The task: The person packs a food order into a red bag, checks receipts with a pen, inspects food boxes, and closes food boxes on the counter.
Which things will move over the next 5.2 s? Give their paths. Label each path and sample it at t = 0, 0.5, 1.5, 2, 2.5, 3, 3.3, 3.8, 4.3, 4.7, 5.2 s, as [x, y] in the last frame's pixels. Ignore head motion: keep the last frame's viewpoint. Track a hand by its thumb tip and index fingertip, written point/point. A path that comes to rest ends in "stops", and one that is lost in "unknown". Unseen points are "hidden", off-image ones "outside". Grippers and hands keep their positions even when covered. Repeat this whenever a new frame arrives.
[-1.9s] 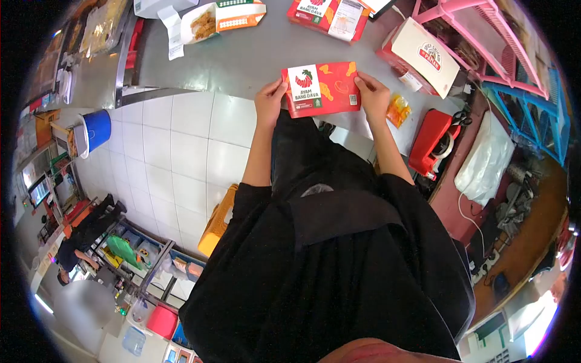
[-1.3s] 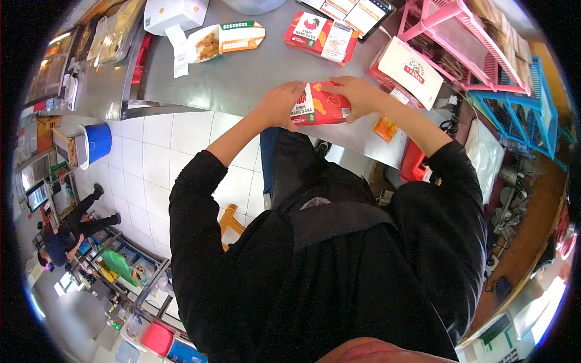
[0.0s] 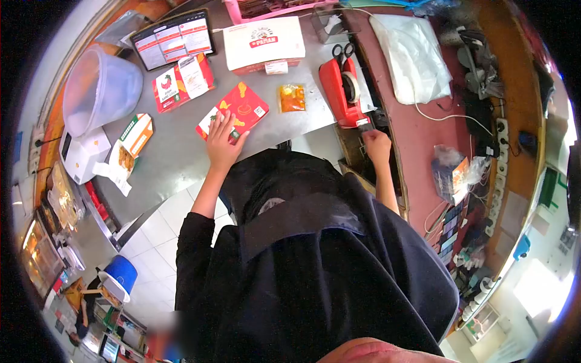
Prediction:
red Ayam Bang Dava food box: [233, 114] [230, 115] [159, 127] [176, 78] stops
white and orange fried chicken box: [130, 145] [130, 145] [142, 136] [159, 169] [156, 172] [171, 172] [172, 174] [182, 174] [182, 166] [176, 160] [177, 158]
left hand: [246, 133]/[234, 114] [236, 137]/[240, 121] [131, 171]/[121, 167] [140, 174]/[136, 189] [142, 191]/[134, 183] [174, 191]/[165, 189] [173, 192]/[169, 191] [176, 187]/[184, 180] [179, 184]/[189, 175] [181, 166]/[190, 161] [184, 166]/[189, 159]
right hand: [365, 136]/[364, 138] [247, 131]/[255, 119] [173, 140]/[125, 116] [142, 146]/[129, 124] [145, 151]/[137, 151] [176, 158]/[168, 161] [175, 165]/[173, 158] [180, 171]/[184, 167] [184, 164]/[187, 158] [179, 159]/[188, 157] [179, 159]/[191, 154]

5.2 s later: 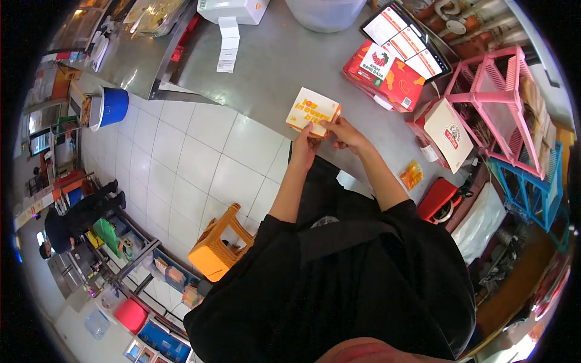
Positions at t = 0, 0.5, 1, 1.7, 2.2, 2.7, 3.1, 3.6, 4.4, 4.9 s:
red Ayam Bang Dava food box: [388, 74] [388, 74] [388, 74] [388, 74] [388, 74] [388, 74] [388, 74] [305, 84] [300, 86] [300, 86]
white and orange fried chicken box: [313, 113] [315, 113] [321, 110] [397, 154] [410, 173] [411, 187] [356, 150] [362, 147] stops
white printed order receipt: [382, 103] [382, 103] [382, 103] [382, 103] [382, 103] [382, 103] [382, 103] [382, 103] [388, 91] [388, 95]
left hand: [309, 123]/[312, 122] [312, 124]/[315, 126] [321, 118]/[306, 105] [395, 147]/[398, 148] [407, 164]/[417, 174] [406, 177]/[418, 191] [356, 144]/[347, 127] [312, 131]/[298, 125] [375, 91]/[380, 56] [373, 79]/[377, 57]
right hand: [320, 120]/[325, 124] [322, 123]/[324, 126] [324, 120]/[337, 107] [436, 223]/[431, 224] [423, 240]/[422, 242] [417, 196]/[427, 205] [396, 117]/[411, 88] [298, 104]/[297, 57] [391, 83]/[394, 75] [391, 86]/[390, 77]

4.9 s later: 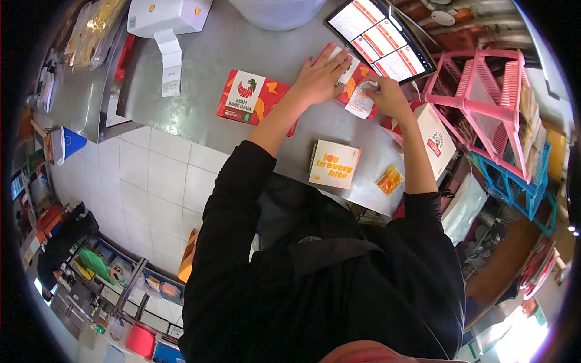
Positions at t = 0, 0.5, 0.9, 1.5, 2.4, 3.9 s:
red Ayam Bang Dava food box: [256, 102] [256, 102] [256, 102] [256, 102] [268, 106] [418, 113]
white and orange fried chicken box: [334, 164] [334, 164] [334, 164] [334, 164] [329, 157] [397, 143]
white printed order receipt: [361, 100] [364, 108] [394, 122] [333, 167] [331, 151] [391, 139]
left hand: [343, 86]/[348, 58] [348, 93]/[349, 58] [346, 92]/[351, 58] [323, 167]/[318, 155] [299, 147]/[285, 113] [317, 99]/[335, 44]
right hand: [366, 93]/[364, 81] [371, 100]/[366, 93] [406, 116]/[399, 113] [341, 164]/[326, 155] [348, 159]/[369, 142] [382, 179]/[422, 136]

